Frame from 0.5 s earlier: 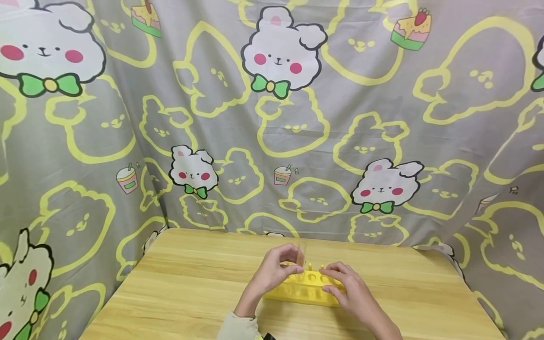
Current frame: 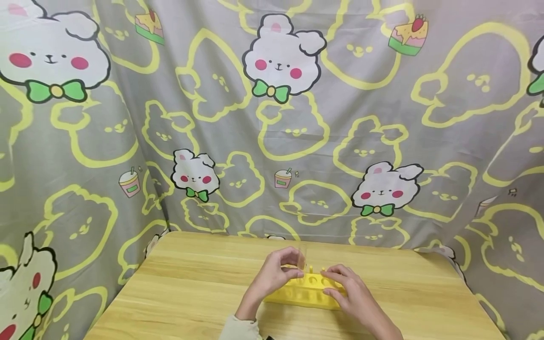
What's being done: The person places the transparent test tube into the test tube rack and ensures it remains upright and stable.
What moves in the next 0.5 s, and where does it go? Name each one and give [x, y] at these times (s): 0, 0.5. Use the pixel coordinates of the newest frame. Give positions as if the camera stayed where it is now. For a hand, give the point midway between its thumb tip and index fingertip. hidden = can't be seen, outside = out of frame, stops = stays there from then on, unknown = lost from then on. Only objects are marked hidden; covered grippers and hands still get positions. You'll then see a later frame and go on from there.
left hand: [305, 272] [292, 264]

